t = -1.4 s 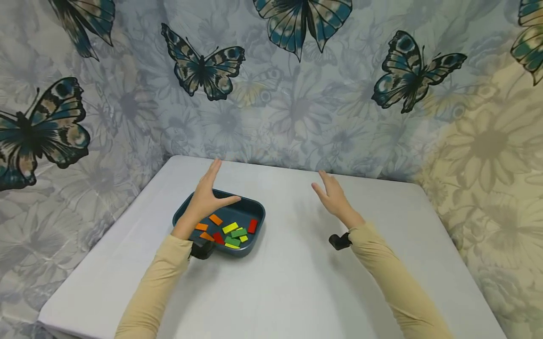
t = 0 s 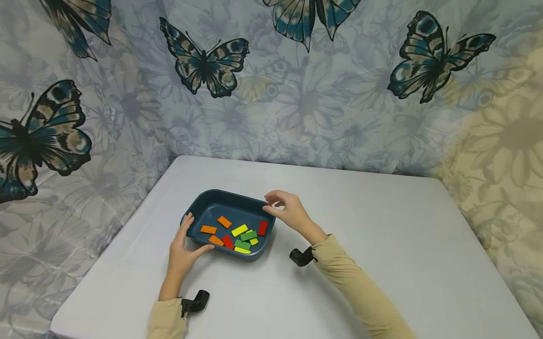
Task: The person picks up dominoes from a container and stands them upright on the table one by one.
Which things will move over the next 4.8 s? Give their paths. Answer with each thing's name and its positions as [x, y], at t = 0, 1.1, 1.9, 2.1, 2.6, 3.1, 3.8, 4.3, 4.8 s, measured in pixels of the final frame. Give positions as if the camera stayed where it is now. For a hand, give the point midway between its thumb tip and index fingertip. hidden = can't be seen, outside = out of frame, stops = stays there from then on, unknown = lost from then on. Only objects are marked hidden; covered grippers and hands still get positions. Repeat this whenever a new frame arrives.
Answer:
green domino: [249, 235] [249, 235] [244, 237] [244, 236] [244, 236] [242, 233] [239, 224] [243, 211] [258, 206]
right hand: [271, 204] [252, 232] [248, 236] [249, 237] [249, 238] [248, 235] [247, 227] [251, 215] [268, 206]

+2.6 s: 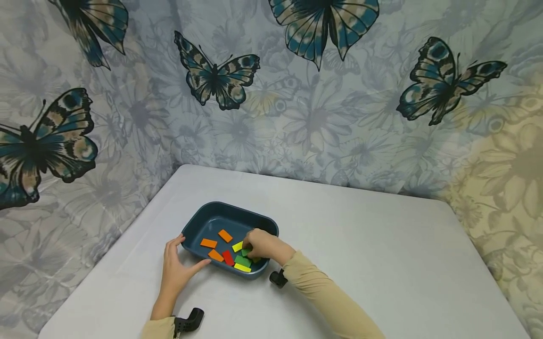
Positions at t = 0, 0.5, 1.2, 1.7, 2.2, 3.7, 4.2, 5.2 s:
green domino: [247, 251] [245, 249] [243, 240] [248, 227] [265, 222] [293, 220] [291, 221] [296, 227]
right hand: [251, 253] [250, 250] [250, 242] [255, 230] [273, 221] [302, 220] [300, 221] [304, 225]

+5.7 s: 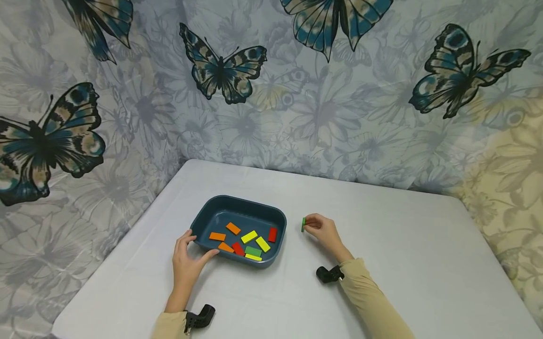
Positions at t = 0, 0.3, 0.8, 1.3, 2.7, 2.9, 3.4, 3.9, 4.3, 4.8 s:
right hand: [311, 224] [311, 224] [312, 223] [310, 220] [267, 226] [265, 227] [259, 231] [254, 244] [255, 250] [254, 252]

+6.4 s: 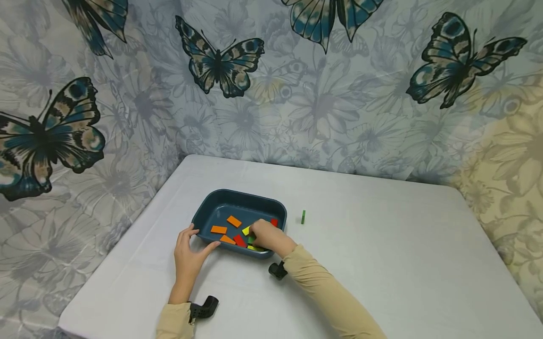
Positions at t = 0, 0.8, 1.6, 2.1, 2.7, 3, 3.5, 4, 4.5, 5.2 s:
green domino: [252, 239] [258, 220] [292, 212] [311, 209] [314, 219] stops
right hand: [257, 242] [263, 223] [301, 212] [320, 209] [324, 218] [324, 218] [323, 219] [322, 219] [326, 216] [318, 199]

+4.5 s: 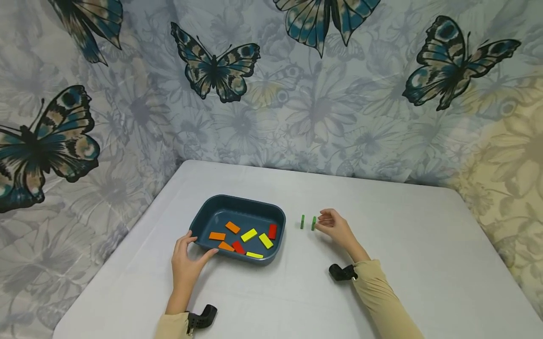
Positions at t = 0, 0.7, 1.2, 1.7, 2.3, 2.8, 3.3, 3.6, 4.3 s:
yellow domino: [266, 240] [266, 240] [266, 240] [266, 240] [266, 240] [262, 238] [261, 240] [259, 239] [252, 229]
right hand: [325, 220] [316, 203] [293, 207] [267, 224] [267, 235] [269, 238] [270, 239] [266, 240] [258, 232]

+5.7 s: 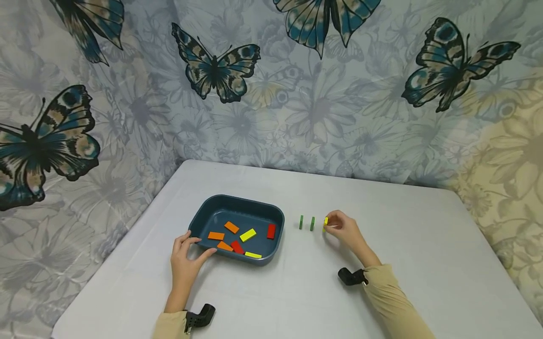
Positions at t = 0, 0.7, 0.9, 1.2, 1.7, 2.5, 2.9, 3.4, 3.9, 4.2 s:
right hand: [333, 223] [333, 223] [333, 214] [319, 204] [270, 216] [256, 241] [257, 240] [261, 236] [254, 236] [254, 231]

